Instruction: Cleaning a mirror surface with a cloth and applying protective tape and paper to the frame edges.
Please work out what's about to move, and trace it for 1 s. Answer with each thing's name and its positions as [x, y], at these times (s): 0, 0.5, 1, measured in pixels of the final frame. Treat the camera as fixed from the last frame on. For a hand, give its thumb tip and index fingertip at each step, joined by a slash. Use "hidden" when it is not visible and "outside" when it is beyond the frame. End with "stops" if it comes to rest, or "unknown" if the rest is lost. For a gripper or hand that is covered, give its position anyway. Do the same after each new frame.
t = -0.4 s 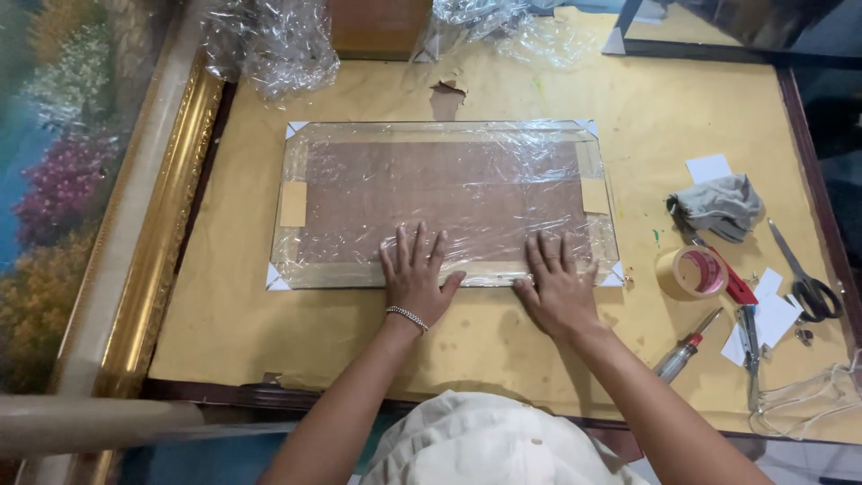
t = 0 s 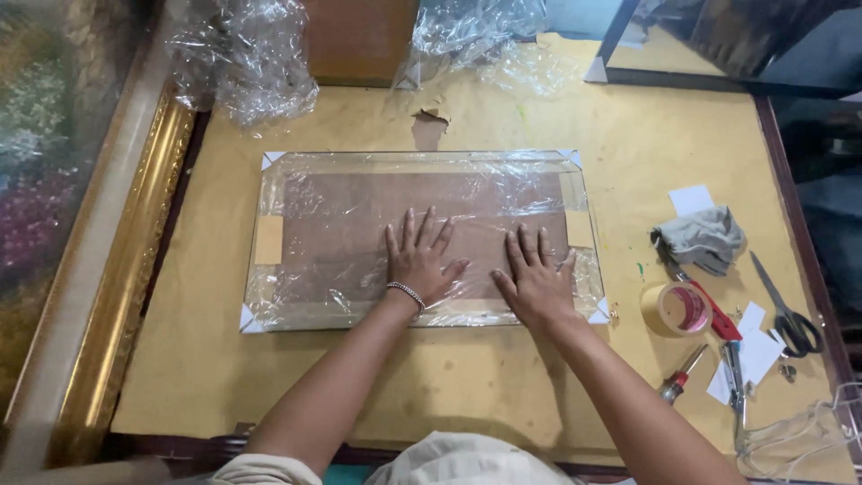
left hand: [464, 262]/[452, 221] [462, 185]/[460, 154] [472, 196]/[467, 165]
right hand: [493, 272]/[507, 235] [465, 176]/[474, 148] [516, 202]/[540, 173]

